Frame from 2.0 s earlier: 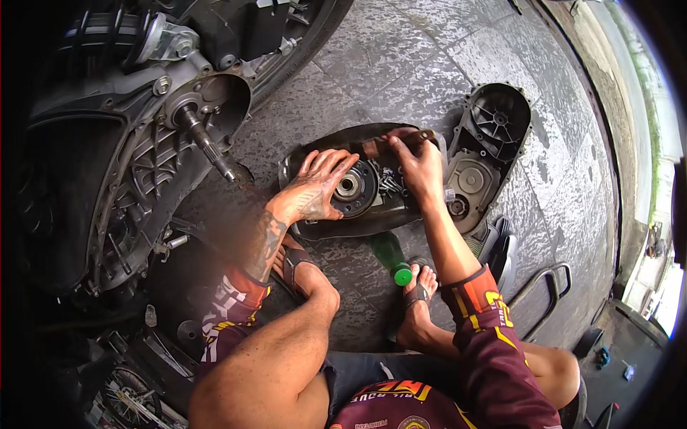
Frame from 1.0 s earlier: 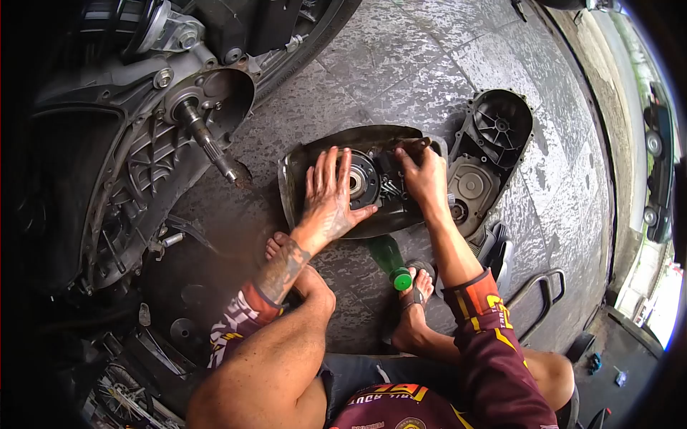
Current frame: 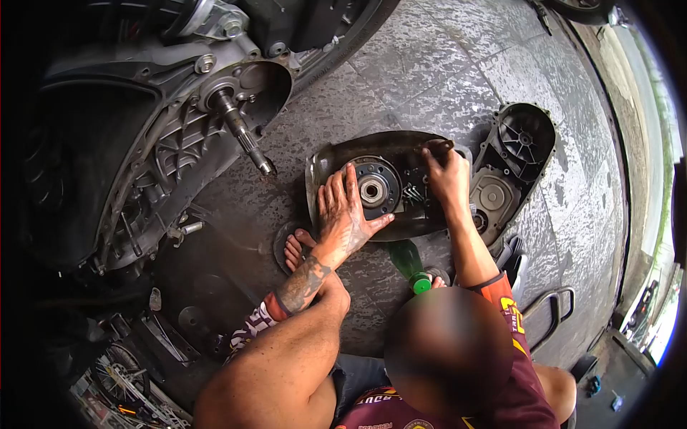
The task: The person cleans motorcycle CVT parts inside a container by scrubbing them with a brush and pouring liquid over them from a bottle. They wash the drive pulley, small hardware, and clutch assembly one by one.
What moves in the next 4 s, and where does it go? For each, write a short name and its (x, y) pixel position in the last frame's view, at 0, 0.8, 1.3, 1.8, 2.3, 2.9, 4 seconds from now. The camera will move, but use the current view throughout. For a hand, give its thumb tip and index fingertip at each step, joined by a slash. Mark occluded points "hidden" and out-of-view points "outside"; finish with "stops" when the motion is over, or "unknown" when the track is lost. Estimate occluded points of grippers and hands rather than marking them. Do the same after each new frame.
wooden-handled paintbrush: (436, 150) (410, 142) (405, 138) (374, 135) (352, 149) (424, 197) (408, 200)
left hand: (387, 218)/(352, 163) (369, 218)/(343, 167) (368, 218)/(347, 167) (357, 218)/(343, 196) (355, 217)/(344, 195) (343, 214)/(335, 183) (340, 215)/(338, 181)
right hand: (426, 151)/(428, 146) (401, 149)/(404, 144) (398, 149)/(402, 142) (371, 148)/(367, 141) (344, 161)/(341, 157) (420, 201)/(419, 192) (407, 209)/(403, 205)

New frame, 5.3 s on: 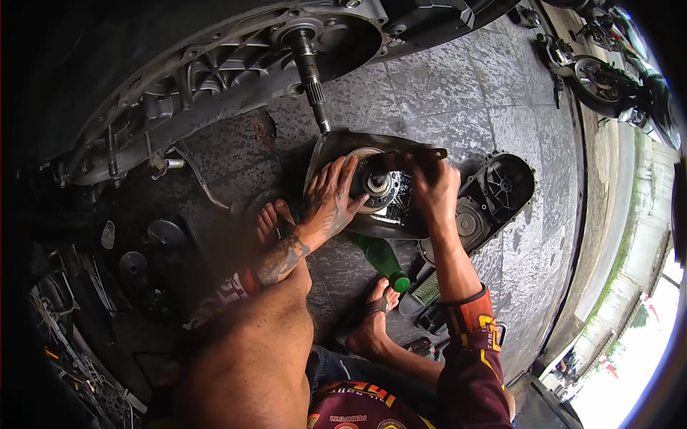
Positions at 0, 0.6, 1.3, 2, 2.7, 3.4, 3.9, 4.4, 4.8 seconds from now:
round metal clutch pulley assembly: (375, 181) (372, 180) (376, 182) (371, 180) (369, 178) (375, 183) (373, 173) (390, 173) (380, 169)
wooden-handled paintbrush: (406, 160) (413, 177) (451, 188) (393, 208) hidden hidden hidden hidden (400, 189)
left hand: (364, 195)/(354, 155) (358, 185)/(357, 154) (360, 185)/(353, 153) (350, 165)/(338, 165) (336, 154)/(346, 158) (350, 157)/(352, 162) (351, 149)/(368, 159) (374, 208)/(382, 148) (363, 191)/(373, 147)
right hand: (410, 158)/(415, 155) (412, 176)/(416, 170) (445, 188)/(447, 183) (381, 153)/(394, 158) (373, 194)/(401, 162) (382, 210)/(399, 182) (393, 183)/(401, 166) (398, 203)/(397, 186) (412, 201)/(413, 188)

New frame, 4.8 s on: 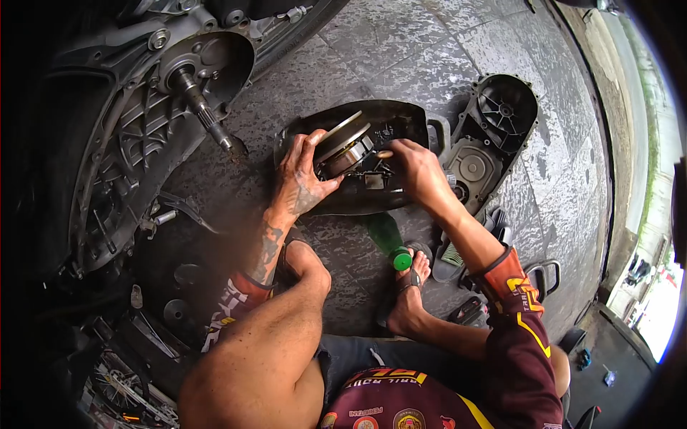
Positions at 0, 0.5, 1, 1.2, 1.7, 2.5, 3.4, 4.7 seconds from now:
round metal clutch pulley assembly: (343, 146) (342, 147) (345, 150) (344, 148) (343, 151) (368, 152) (380, 156) (396, 149)
wooden-handled paintbrush: (378, 157) (401, 166) (405, 159) (378, 178) (416, 149) (406, 191) (401, 201) (371, 201)
left hand: (339, 174)/(325, 127) (334, 176)/(335, 128) (336, 176)/(339, 131) (335, 174)/(339, 130) (334, 175)/(335, 129) (358, 169)/(387, 121) (377, 165)/(385, 139) (414, 113)/(391, 128)
right hand: (395, 165)/(392, 150) (382, 169)/(380, 163) (385, 165)/(376, 154) (372, 183)/(359, 172) (416, 154)/(409, 143) (392, 186)/(382, 176) (395, 199)/(388, 189) (356, 200)/(358, 190)

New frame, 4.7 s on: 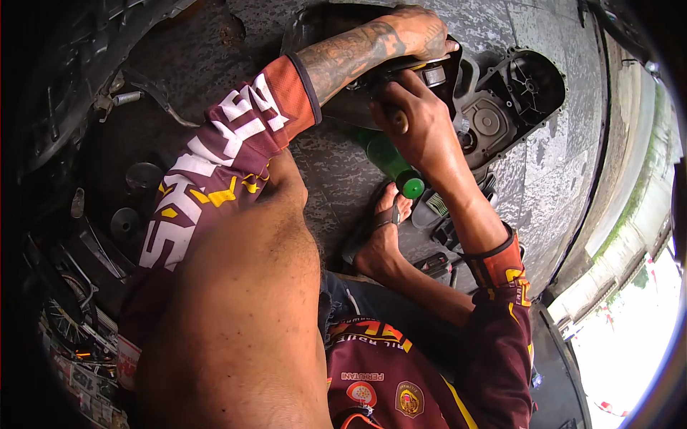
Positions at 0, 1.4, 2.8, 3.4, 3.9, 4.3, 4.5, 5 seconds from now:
round metal clutch pulley assembly: (423, 71) (370, 50) (372, 48) (369, 49) (364, 46) stops
wooden-handled paintbrush: (393, 109) (456, 51) (471, 81) (477, 63) (449, 75) (441, 29) (441, 45) (436, 32)
left hand: (457, 43)/(424, 48) (373, 18)/(363, 36) (375, 31)/(369, 24) (362, 41)/(358, 26) (348, 17)/(346, 14) (346, 14)/(344, 16) (344, 12)/(343, 16) (328, 9)/(334, 16)
right hand: (376, 102)/(382, 93) (439, 36)/(432, 33) (471, 69)/(466, 72) (466, 52)/(465, 56) (447, 67)/(444, 68) (431, 33)/(427, 26) (427, 47)/(427, 42) (422, 33)/(421, 25)

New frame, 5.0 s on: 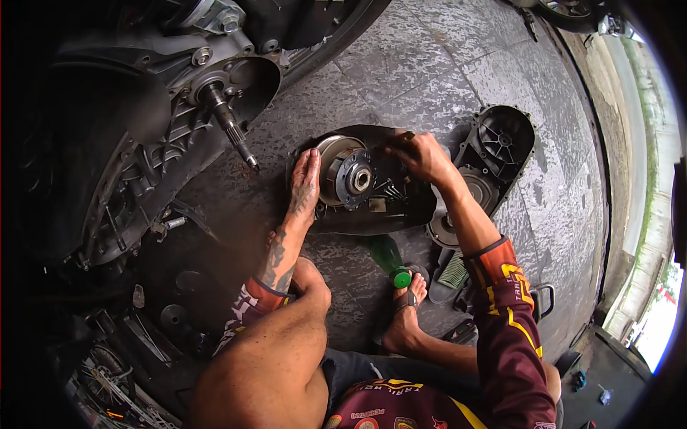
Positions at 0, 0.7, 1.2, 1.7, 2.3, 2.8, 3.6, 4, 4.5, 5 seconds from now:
round metal clutch pulley assembly: (347, 173) (346, 171) (346, 172) (344, 170) (342, 175) (344, 176) (363, 157) (366, 173) (359, 177) (352, 174)
wooden-handled paintbrush: (397, 143) (403, 171) (402, 187) (375, 216) (401, 159) (408, 153) (428, 162) (423, 162) (420, 167) (354, 143)
left hand: (312, 149)/(320, 149) (322, 150)/(324, 147) (317, 150)/(319, 148) (328, 152)/(327, 144) (324, 153)/(323, 145) (328, 158)/(324, 148) (367, 174)/(371, 141) (360, 183)/(373, 157) (345, 209)/(367, 183) (312, 167)/(319, 145)
right hand: (386, 148)/(384, 140) (393, 173)/(394, 169) (402, 189)/(399, 181) (365, 215)/(359, 208) (398, 163)/(397, 156) (401, 151)/(397, 145) (418, 165)/(418, 158) (417, 164)/(417, 156) (414, 172)/(414, 164) (351, 147)/(350, 142)

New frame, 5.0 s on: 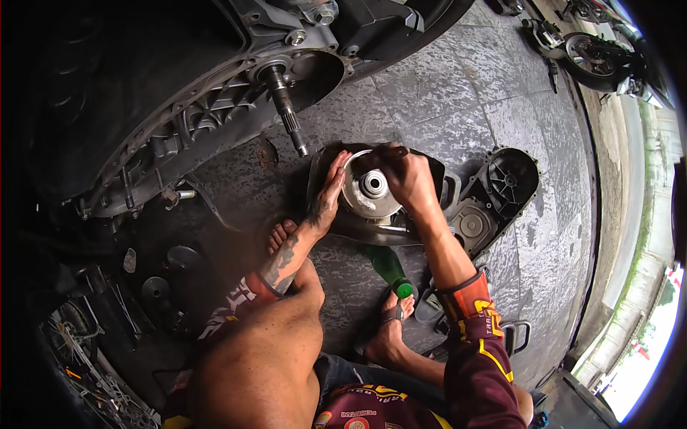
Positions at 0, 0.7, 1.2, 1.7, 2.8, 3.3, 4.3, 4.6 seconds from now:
wooden-handled paintbrush: (384, 157) (408, 195) (406, 186) (436, 179) (398, 153) (399, 155) (408, 170) (410, 190)
left hand: (338, 171)/(346, 151) (348, 168)/(354, 163) (347, 170)/(353, 164) (347, 170)/(354, 163) (345, 171)/(352, 163) (335, 167)/(349, 164) (352, 170)/(355, 163) (351, 170)/(356, 159)
right hand: (381, 160)/(380, 154) (408, 197)/(406, 192) (402, 187)/(401, 183) (431, 176)/(431, 168) (393, 154)/(392, 152) (397, 157)/(396, 152) (409, 171)/(407, 163) (410, 190)/(409, 185)

